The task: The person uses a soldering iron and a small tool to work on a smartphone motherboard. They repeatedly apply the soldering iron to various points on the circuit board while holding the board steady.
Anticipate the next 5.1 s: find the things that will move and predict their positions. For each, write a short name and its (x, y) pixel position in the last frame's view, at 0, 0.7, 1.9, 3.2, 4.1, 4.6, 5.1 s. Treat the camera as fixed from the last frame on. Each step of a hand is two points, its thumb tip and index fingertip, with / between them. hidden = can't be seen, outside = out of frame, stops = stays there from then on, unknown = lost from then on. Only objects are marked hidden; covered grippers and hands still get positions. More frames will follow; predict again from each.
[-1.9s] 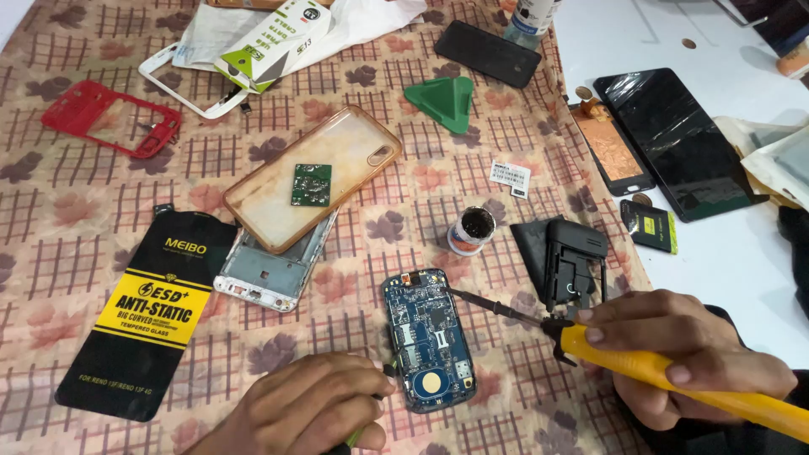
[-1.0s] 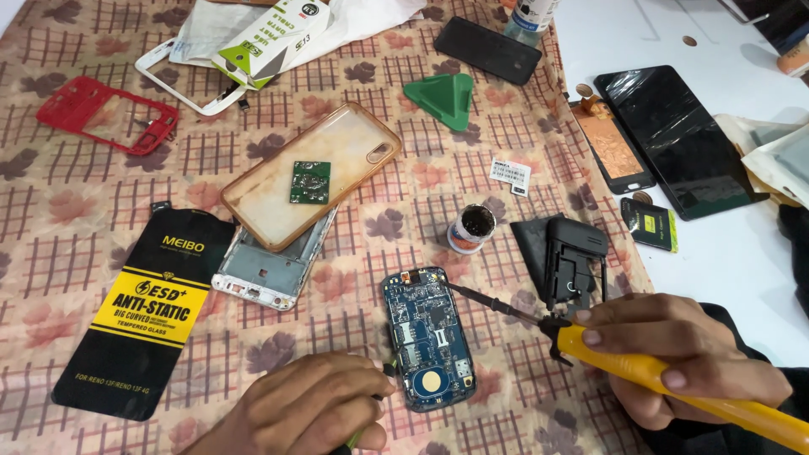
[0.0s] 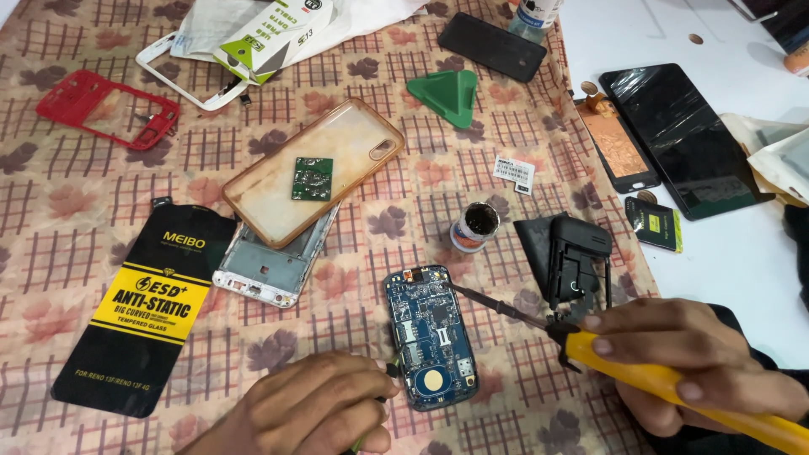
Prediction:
yellow soldering iron: (631, 370) (661, 395) (673, 414) (677, 430) stops
green and black screwdriver: (356, 444) (357, 448) (359, 453) (362, 454) outside (395, 370) outside
left hand: (391, 428)/(366, 404) (392, 440)/(367, 405) (382, 448)/(369, 415) outside/(378, 418) stops
right hand: (605, 386)/(669, 370) (623, 390)/(711, 387) (673, 435)/(697, 410) (655, 431)/(675, 404) stops

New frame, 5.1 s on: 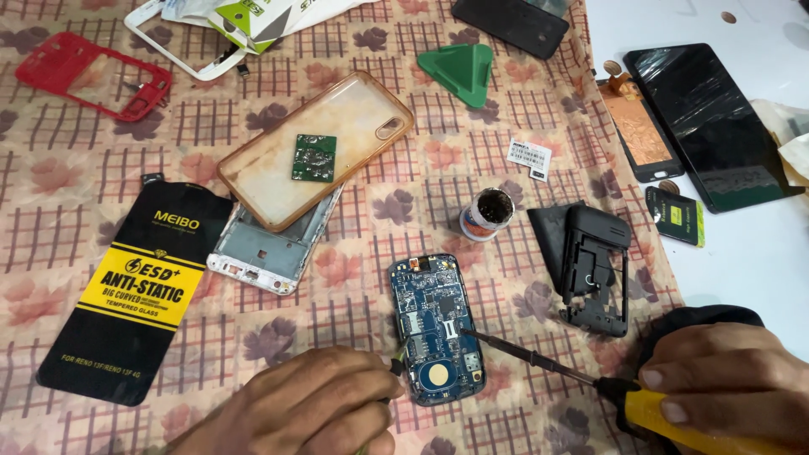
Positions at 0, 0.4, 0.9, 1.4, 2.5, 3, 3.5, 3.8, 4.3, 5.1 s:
yellow soldering iron: (686, 430) (682, 427) (682, 426) (678, 422) (678, 435) (679, 439) (684, 440) (678, 442) stops
green and black screwdriver: (364, 450) (353, 447) (354, 448) (353, 451) (354, 452) (357, 453) (395, 363) (358, 452) stops
left hand: (385, 453)/(378, 413) (387, 443)/(371, 410) (386, 438)/(366, 407) (387, 436)/(365, 405) (387, 454)/(373, 412) stops
right hand: (656, 426)/(680, 398) (651, 426)/(679, 401) (650, 431)/(674, 400) (644, 426)/(667, 401) (660, 426)/(676, 408) (665, 435)/(682, 417) (664, 430)/(688, 408) (666, 436)/(684, 416) (664, 435)/(680, 417) (665, 442)/(683, 424)

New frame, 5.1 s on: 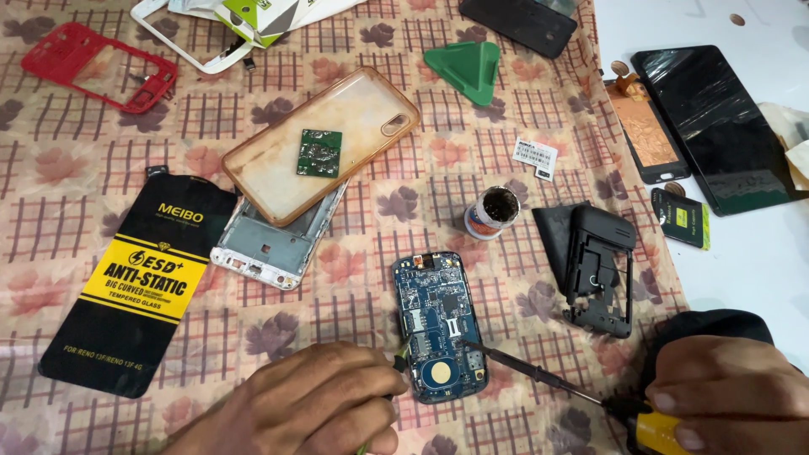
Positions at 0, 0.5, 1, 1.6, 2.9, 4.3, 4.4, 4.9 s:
yellow soldering iron: (685, 450) (682, 450) (679, 450) (755, 352) (677, 326) (718, 432) (722, 453) outside
green and black screwdriver: (363, 449) (362, 448) (362, 448) hidden hidden (370, 399) (365, 402) (356, 430)
left hand: (393, 449)/(380, 411) (396, 444)/(380, 409) (393, 446)/(380, 407) (400, 440)/(385, 410) (400, 444)/(385, 413) (401, 411)/(380, 380) (405, 402)/(385, 378) (394, 432)/(368, 410)
right hand: (675, 445)/(694, 428) (667, 440)/(693, 423) (671, 443)/(691, 430) (705, 385)/(729, 355) (652, 339)/(734, 333) (718, 443)/(790, 441) (705, 454)/(779, 448) outside

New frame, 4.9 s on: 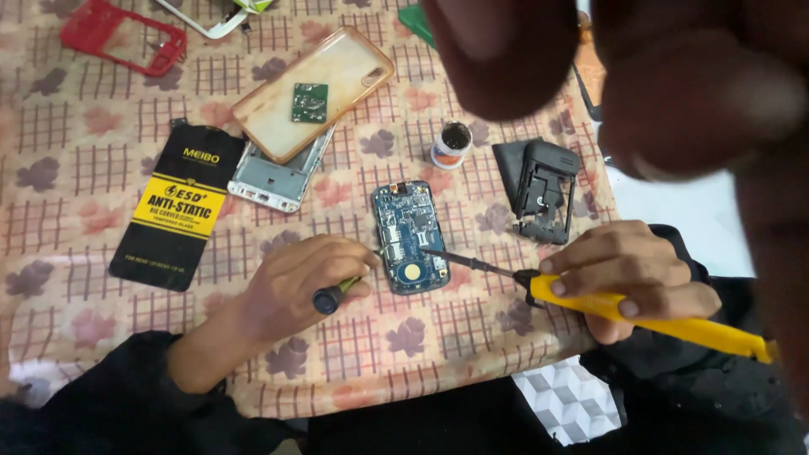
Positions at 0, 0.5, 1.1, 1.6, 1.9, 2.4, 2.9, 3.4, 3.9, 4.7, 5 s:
yellow soldering iron: (595, 303) (591, 305) (594, 305) (594, 305) (595, 307) (594, 301) (591, 298) (575, 299) (573, 303) (569, 300) (574, 307)
green and black screwdriver: (346, 286) (354, 292) (351, 294) (353, 298) (355, 300) (350, 288) (342, 270) (347, 272) (351, 277) (350, 281) (350, 286)
right hand: (608, 321)/(642, 296) (597, 328)/(633, 296) (604, 322)/(641, 294) (605, 329)/(639, 295) (609, 335)/(643, 297) (601, 325)/(630, 291) (594, 314)/(622, 287) (573, 329)/(613, 289) (568, 321)/(608, 294) (573, 320)/(611, 290) (580, 328)/(620, 296)

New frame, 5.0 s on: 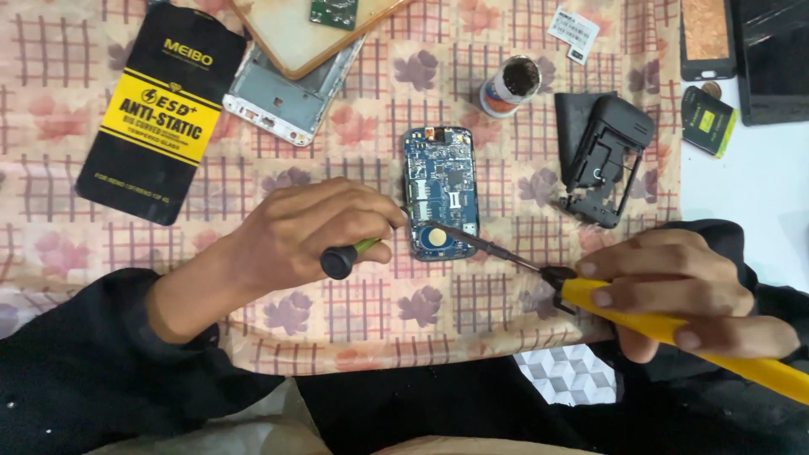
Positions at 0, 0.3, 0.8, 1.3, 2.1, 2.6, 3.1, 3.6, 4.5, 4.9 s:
yellow soldering iron: (628, 315) (633, 287) (680, 199) (654, 38) (654, 230) (624, 248) (610, 254) (606, 259) (587, 284) (587, 286)
green and black screwdriver: (362, 246) (363, 255) (370, 257) (365, 260) (360, 271) (368, 270) stops
left hand: (394, 256)/(380, 230) (394, 264)/(383, 236) (399, 261)/(392, 232) (393, 264)/(382, 240) (394, 273)/(382, 242) (398, 271)/(390, 246) (398, 278)/(391, 244) stops
right hand: (628, 339)/(695, 320) (613, 310)/(677, 295) (658, 201)/(728, 202) (644, 48)/(679, 14) (639, 252)/(714, 226) (600, 269)/(679, 252) (581, 278)/(652, 262) (581, 285)/(652, 270) (549, 286)/(625, 291) (548, 286)/(630, 295)

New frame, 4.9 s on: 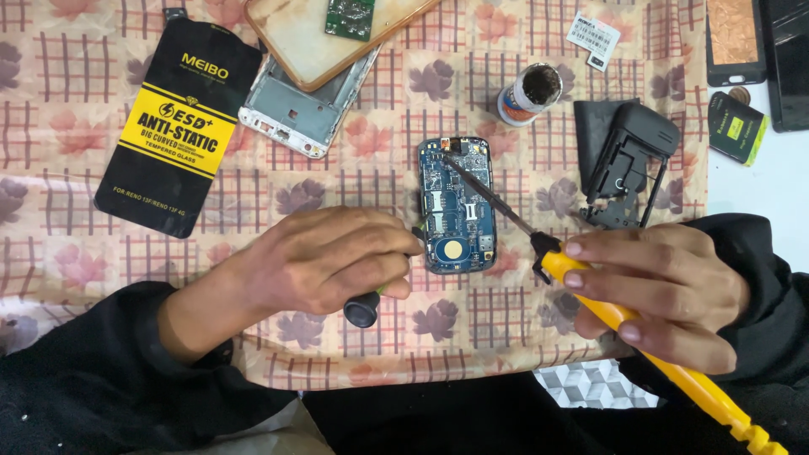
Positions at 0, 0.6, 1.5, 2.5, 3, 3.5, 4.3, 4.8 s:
yellow soldering iron: (603, 305) (601, 306) (601, 312) (637, 295) (633, 302) (630, 311) (627, 306) (628, 314)
right hand: (562, 303)/(648, 315) (560, 307)/(643, 316) (560, 316)/(648, 325) (615, 323)/(700, 318) (606, 325)/(690, 317) (605, 333)/(692, 326) (597, 324)/(683, 323) (601, 331)/(684, 326)

